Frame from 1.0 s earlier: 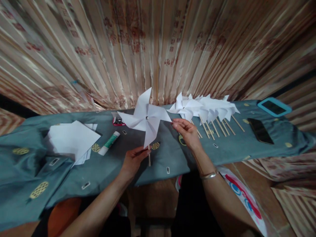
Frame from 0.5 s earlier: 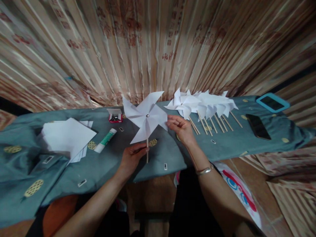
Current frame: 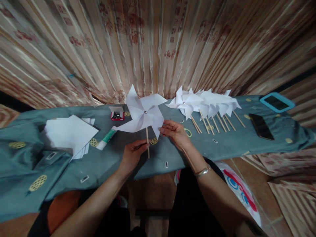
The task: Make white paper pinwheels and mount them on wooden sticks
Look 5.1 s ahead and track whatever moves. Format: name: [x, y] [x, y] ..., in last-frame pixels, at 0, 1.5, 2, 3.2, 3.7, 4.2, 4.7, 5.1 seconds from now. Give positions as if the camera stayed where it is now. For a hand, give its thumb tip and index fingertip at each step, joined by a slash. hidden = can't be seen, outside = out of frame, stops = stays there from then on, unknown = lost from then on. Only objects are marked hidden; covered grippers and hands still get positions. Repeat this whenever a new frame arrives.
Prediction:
white paper pinwheel on a wooden stick: [146, 113] [154, 115] [150, 113] [152, 111] [159, 116] [161, 118] [158, 116] [156, 115]
left hand: [150, 144]/[150, 140] [153, 147]/[153, 143] [151, 144]/[150, 141] [153, 144]/[152, 140] [156, 149]/[156, 146] [156, 152]/[157, 148] [154, 149]/[154, 145] [153, 148]/[153, 144]
right hand: [159, 130]/[160, 124] [172, 119]/[174, 113] [166, 124]/[168, 118] [170, 118]/[168, 118] [180, 111]/[180, 108] [177, 116]/[180, 107] [175, 119]/[177, 111] [172, 121]/[174, 113]

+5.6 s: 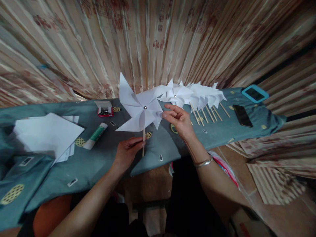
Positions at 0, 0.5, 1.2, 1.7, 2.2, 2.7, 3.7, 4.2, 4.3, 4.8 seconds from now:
right hand: [162, 115]/[164, 107] [162, 111]/[161, 108] [160, 114]/[161, 109] [156, 116]/[156, 112] [150, 120]/[149, 123] [172, 105]/[170, 104] [161, 115]/[161, 111] [155, 120]/[154, 116] [154, 121]/[153, 117] [150, 123]/[149, 121]

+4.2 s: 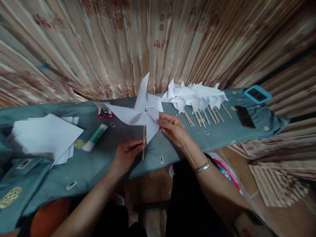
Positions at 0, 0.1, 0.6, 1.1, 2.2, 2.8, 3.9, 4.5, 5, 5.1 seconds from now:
white paper pinwheel on a wooden stick: [147, 111] [146, 110] [146, 110] [144, 109] [152, 115] [150, 113] [145, 112] [144, 110] [155, 116] [154, 115]
left hand: [146, 145]/[147, 142] [146, 145]/[146, 142] [147, 145]/[147, 141] [148, 145]/[145, 141] [149, 149]/[150, 146] [149, 147]/[149, 145] [147, 147]/[148, 144] [147, 146]/[146, 142] [150, 151]/[150, 147] [150, 151]/[150, 146]
right hand: [156, 122]/[155, 118] [155, 123]/[153, 119] [150, 125]/[150, 122] [163, 114]/[162, 120] [170, 111]/[168, 109] [166, 114]/[164, 112] [155, 123]/[154, 122] [177, 106]/[175, 108] [171, 110]/[170, 106] [170, 111]/[169, 106]

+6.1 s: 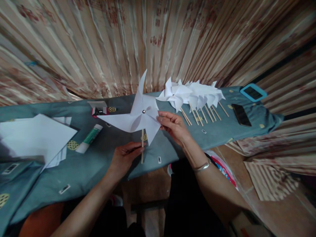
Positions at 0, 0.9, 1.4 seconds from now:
white paper pinwheel on a wooden stick: [144, 112] [143, 111] [121, 104]
left hand: [145, 148]/[146, 145] [145, 147]/[144, 143] [141, 138]/[138, 135]
right hand: [157, 118]/[157, 115] [151, 122]/[151, 125] [135, 152]/[138, 152]

